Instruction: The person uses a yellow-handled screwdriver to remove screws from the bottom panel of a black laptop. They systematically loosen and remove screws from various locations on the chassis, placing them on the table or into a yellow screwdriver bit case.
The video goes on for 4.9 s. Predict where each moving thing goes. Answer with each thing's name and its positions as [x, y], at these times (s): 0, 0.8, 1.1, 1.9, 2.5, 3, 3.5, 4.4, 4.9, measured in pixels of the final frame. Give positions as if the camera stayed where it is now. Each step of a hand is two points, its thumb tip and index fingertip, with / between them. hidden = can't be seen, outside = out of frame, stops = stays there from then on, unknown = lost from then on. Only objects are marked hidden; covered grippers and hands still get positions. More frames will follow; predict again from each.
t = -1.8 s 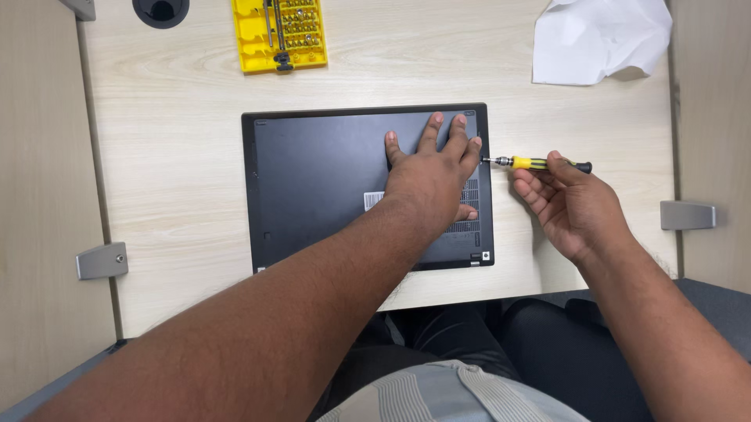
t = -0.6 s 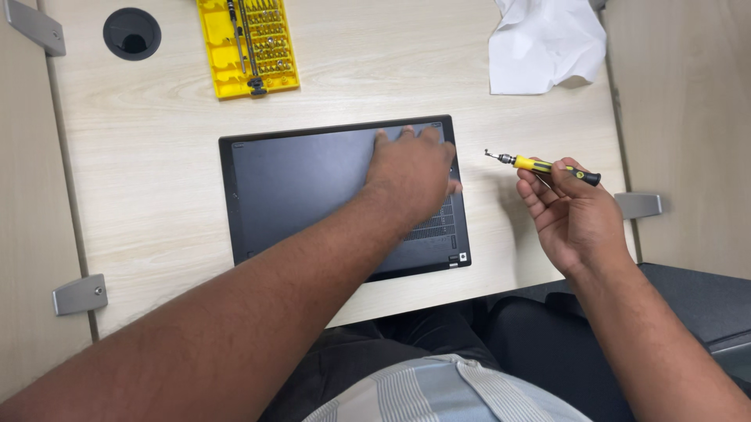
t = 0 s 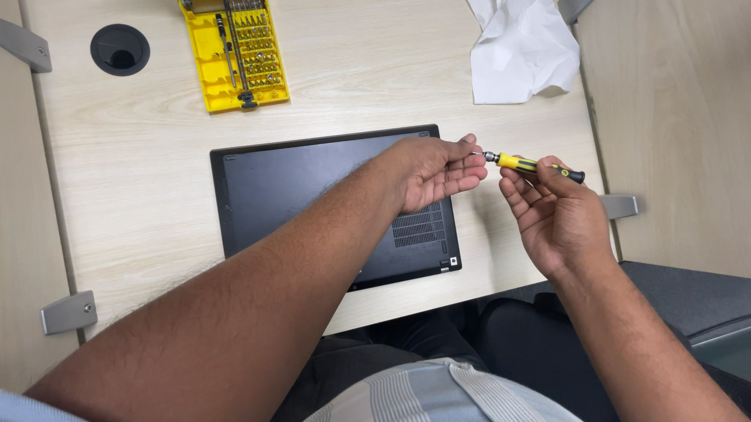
yellow and black screwdriver: [530, 166] [541, 191] [549, 201] [557, 224] [558, 242] [552, 293] [538, 294] [538, 284] [544, 267]
small black screw: [478, 152] [375, 74] [348, 53] [371, 61] stops
small black screw: [453, 261] [453, 261] [453, 261] [453, 261] [453, 261] [453, 261] [466, 257] [466, 258] [474, 244]
left hand: [474, 135]/[481, 157] [363, 63]/[354, 49] [357, 70]/[350, 40] [479, 234]/[457, 149] unknown
right hand: [547, 161]/[541, 158] [563, 187]/[560, 184] [570, 195]/[565, 195] [558, 216]/[545, 223] [539, 246]/[533, 238] [528, 276]/[541, 279] [511, 277]/[531, 280] [524, 267]/[514, 268] [530, 253]/[519, 255]

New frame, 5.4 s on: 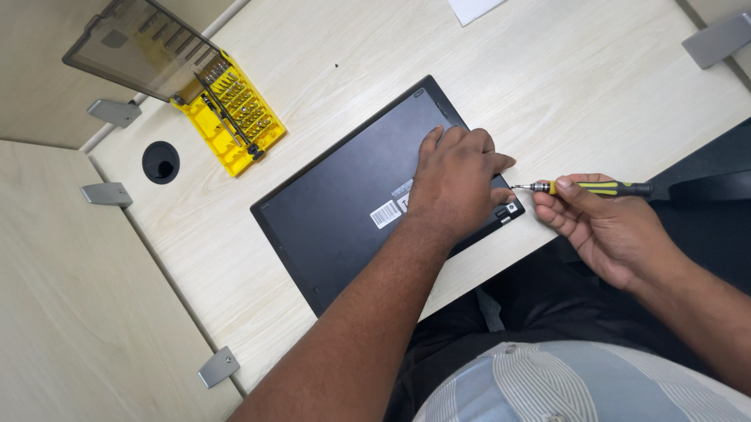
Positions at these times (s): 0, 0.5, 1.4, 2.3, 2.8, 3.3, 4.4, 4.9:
yellow and black screwdriver: [586, 189] [585, 180] [623, 151] [470, 239] [271, 219] hidden [230, 225] [230, 223]
small black screw: [514, 188] [515, 183] [319, 77] [282, 156] hidden hidden hidden hidden
left hand: [512, 201]/[507, 166] [515, 188]/[503, 186] [325, 83]/[310, 84] [289, 295]/[269, 281] [273, 264]/[230, 248] [264, 261]/[233, 250] [263, 264]/[224, 248] [262, 263]/[223, 248]
right hand: [565, 177]/[556, 186] [560, 172]/[549, 178] [600, 142]/[592, 146] [452, 233]/[449, 241] [263, 229]/[272, 223] unknown

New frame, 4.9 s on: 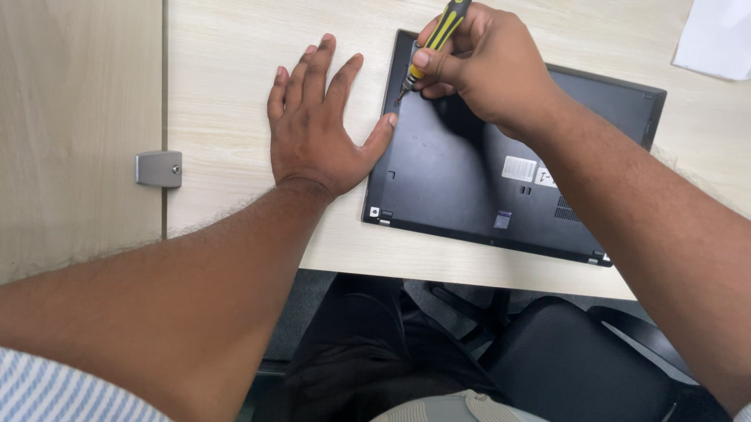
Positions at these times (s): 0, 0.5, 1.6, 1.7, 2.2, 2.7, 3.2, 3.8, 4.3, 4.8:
yellow and black screwdriver: [433, 43] [430, 47] [407, 53] [404, 52] [392, 56] [400, 54] [412, 60] stops
right hand: [414, 56]/[421, 46] [409, 56]/[418, 51] [410, 41]/[403, 47] [408, 35]/[402, 46] [396, 41]/[403, 52] [409, 35]/[412, 43] [409, 51]/[410, 56] [412, 45]/[415, 52] [404, 64]/[411, 58] [408, 45]/[408, 57]

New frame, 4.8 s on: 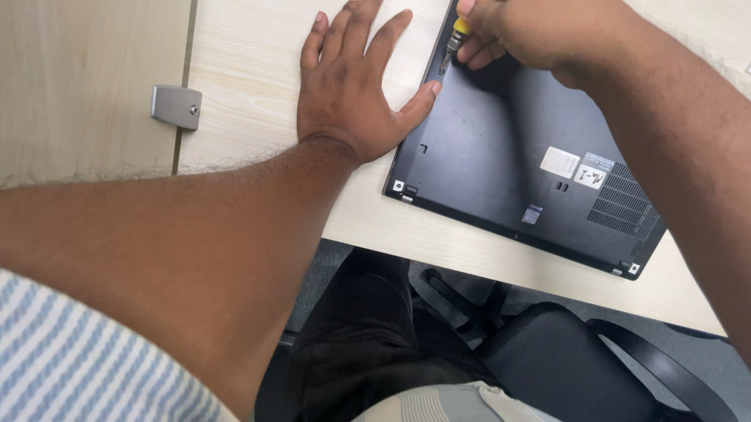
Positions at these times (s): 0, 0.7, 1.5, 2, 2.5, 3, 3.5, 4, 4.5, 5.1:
yellow and black screwdriver: [462, 23] [471, 40] [421, 67] [416, 57] outside [437, 58] outside [533, 9] [506, 16] [501, 17]
right hand: [465, 10]/[460, 24] [466, 72]/[475, 54] [468, 63]/[479, 59] [451, 80]/[475, 57] [468, 38]/[492, 37] [451, 75]/[473, 63] [469, 24]/[481, 21] [524, 7]/[524, 7] [503, 12]/outside [494, 21]/outside

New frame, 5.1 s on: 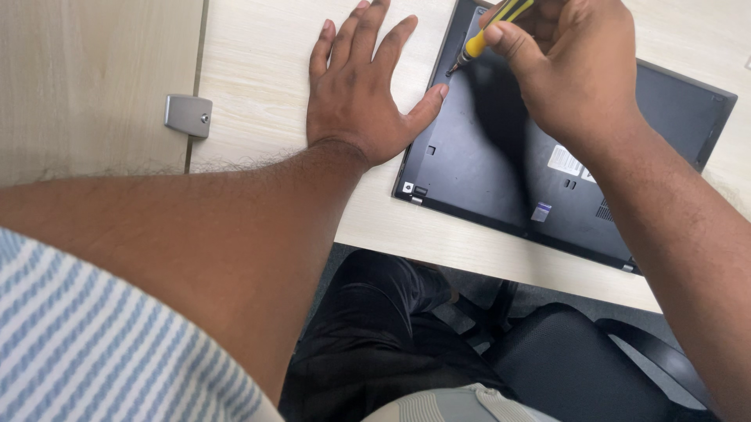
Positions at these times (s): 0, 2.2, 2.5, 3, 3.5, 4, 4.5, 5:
yellow and black screwdriver: [495, 25] hidden [484, 62] [443, 59] [435, 56] [457, 41] [527, 39] [507, 42]

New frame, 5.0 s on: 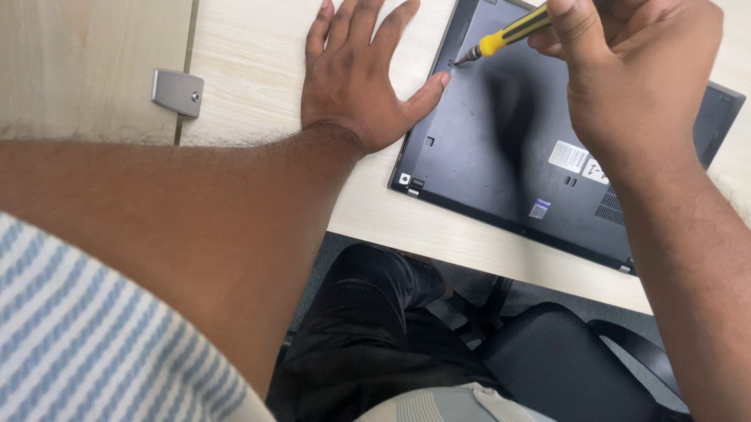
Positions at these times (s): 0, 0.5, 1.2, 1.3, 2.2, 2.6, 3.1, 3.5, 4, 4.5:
yellow and black screwdriver: [519, 28] [520, 25] [510, 23] [510, 25] [509, 27] [479, 30] [495, 22] [487, 26] stops
right hand: [566, 7]/[549, 3] [557, 3]/outside [541, 6]/[543, 5] [545, 10]/[540, 4] [536, 15]/[536, 6] [500, 9]/[526, 0] [543, 44]/[559, 28] [529, 34]/[541, 17] [504, 15]/[509, 7] [501, 16]/[511, 12]

